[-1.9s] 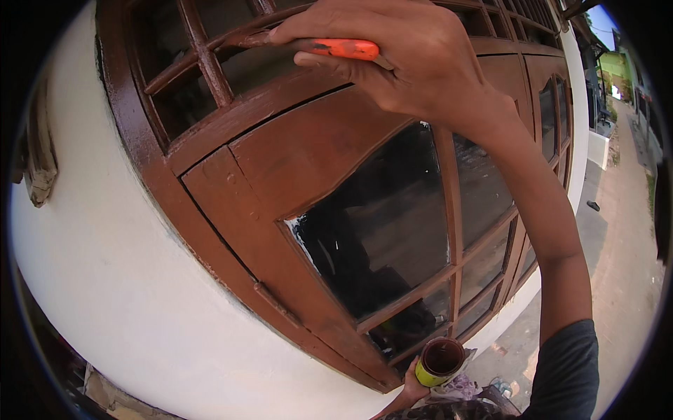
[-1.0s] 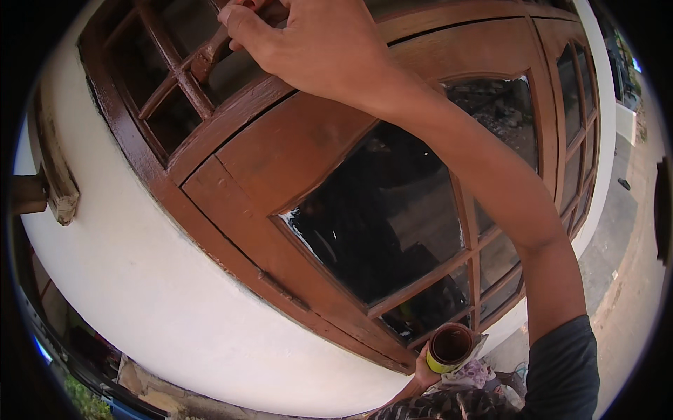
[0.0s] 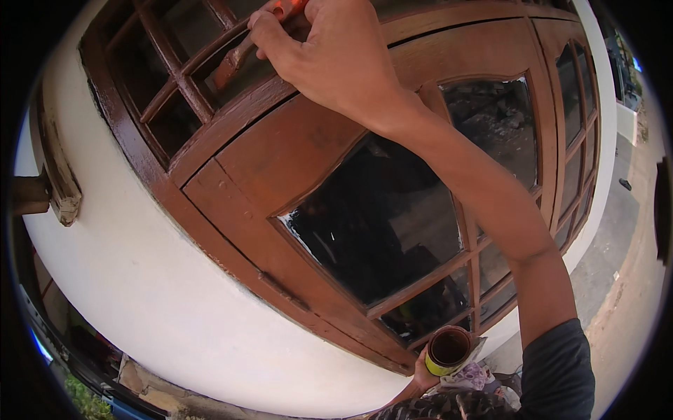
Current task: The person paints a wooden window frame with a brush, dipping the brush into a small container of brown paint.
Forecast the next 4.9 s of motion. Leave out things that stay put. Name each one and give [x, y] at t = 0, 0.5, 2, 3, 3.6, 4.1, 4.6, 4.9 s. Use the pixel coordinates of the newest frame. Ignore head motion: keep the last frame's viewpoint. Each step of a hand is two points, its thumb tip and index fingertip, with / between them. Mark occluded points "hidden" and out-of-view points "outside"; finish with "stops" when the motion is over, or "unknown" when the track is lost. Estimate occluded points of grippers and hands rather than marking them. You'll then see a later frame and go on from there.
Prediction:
paintbrush with orange handle: [256, 37] [241, 46] [245, 75] [283, 69] [281, 41] [312, 40] [301, 49] [315, 52]
small yellow-green can of brown paint: hidden [452, 350] hidden hidden [465, 348] stops
right hand: [255, 11]/[262, 34] [238, 40]/[258, 57] [263, 81]/[237, 70] [297, 72]/[277, 58] [305, 49]/[278, 34] [332, 47]/[309, 31] [323, 57]/[303, 45] [329, 53]/[307, 39]

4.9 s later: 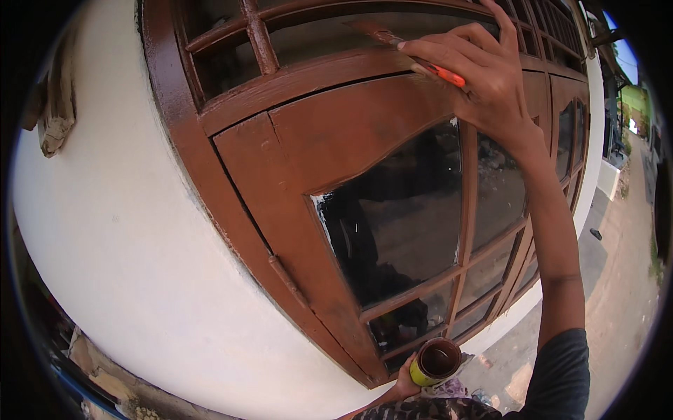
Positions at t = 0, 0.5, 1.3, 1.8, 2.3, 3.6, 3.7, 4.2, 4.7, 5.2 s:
paintbrush with orange handle: [408, 49] [404, 29] [392, 50] [388, 31] [400, 45] [448, 34] [433, 44] [418, 32] [564, 258] [486, 349]
small yellow-green can of brown paint: [437, 361] [439, 361] [436, 362] [437, 362] [436, 361] [437, 361] [439, 361] [437, 362] [438, 365] [456, 360]
right hand: [416, 55]/[409, 35] [410, 44]/[405, 20] [404, 67]/[388, 52] [394, 45]/[383, 28] [411, 57]/[400, 40] [457, 53]/[445, 35] [447, 56]/[433, 40] [426, 45]/[425, 25] [592, 292]/[592, 267] [486, 359]/[488, 345]

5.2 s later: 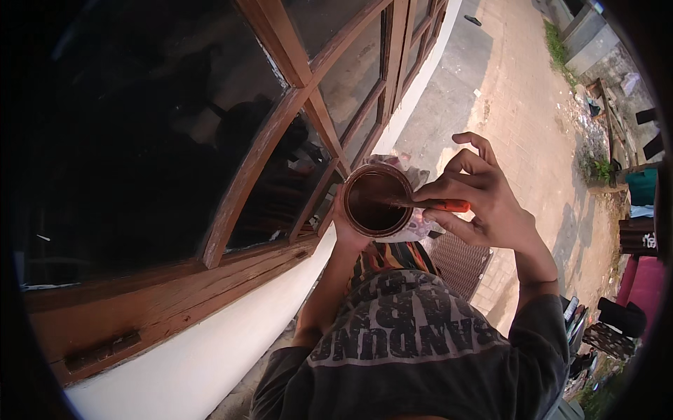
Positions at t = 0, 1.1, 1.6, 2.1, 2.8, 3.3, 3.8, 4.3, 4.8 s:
paintbrush with orange handle: [419, 204] [399, 215] [394, 221] [435, 204] [457, 164] [445, 131] [451, 161] [460, 152] [479, 125]
small yellow-green can of brown paint: [376, 201] [386, 212] [385, 218] [394, 197] [410, 175] [407, 166] [409, 165] [408, 162] [406, 159]
left hand: [342, 189]/[372, 173] [346, 197]/[378, 183] [349, 203]/[376, 189] [351, 181]/[385, 166] [367, 161]/[397, 152] [365, 159]/[394, 147] [367, 157]/[395, 145] unknown
right hand: [426, 219]/[419, 198] [403, 220]/[398, 211] [397, 222]/[387, 211] [444, 211]/[432, 200] [476, 171]/[460, 163] [462, 140]/[456, 126] [479, 179]/[461, 169] [476, 156]/[469, 146] [491, 131]/[486, 122]

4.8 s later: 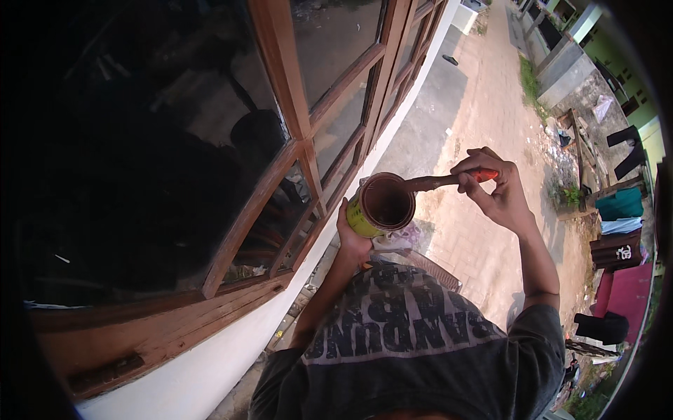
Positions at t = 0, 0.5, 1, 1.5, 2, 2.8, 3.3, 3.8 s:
paintbrush with orange handle: [450, 180] [497, 138] hidden hidden hidden hidden hidden hidden
small yellow-green can of brown paint: [382, 205] [371, 205] [369, 216] [355, 215] stops
left hand: [344, 200]/[371, 190] [342, 200]/[363, 188] [339, 209]/[361, 196] [323, 213]/[344, 198] unknown
right hand: [460, 185]/[456, 177] [513, 160]/[509, 148] unknown

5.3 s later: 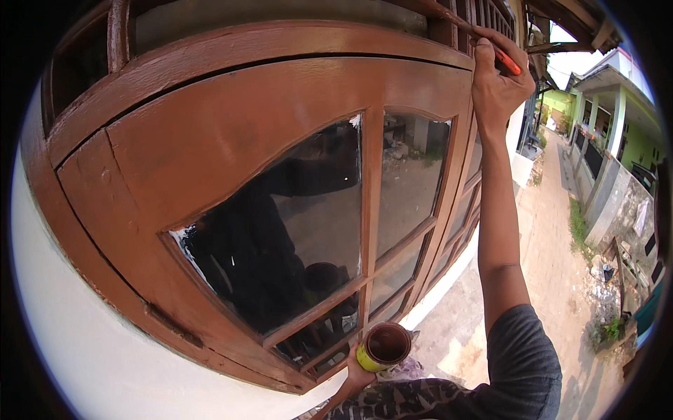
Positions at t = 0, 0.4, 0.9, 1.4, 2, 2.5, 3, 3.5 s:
paintbrush with orange handle: [471, 30] [472, 26] [455, 35] [439, 37] [445, 24] [462, 25] [460, 35] [423, 30]
right hand: [472, 40]/[473, 30] [474, 35]/[472, 23] [462, 45]/[462, 34] [448, 47]/[448, 37] [452, 33]/[451, 21] [467, 39]/[465, 26] [468, 43]/[466, 30] [432, 40]/[429, 28]

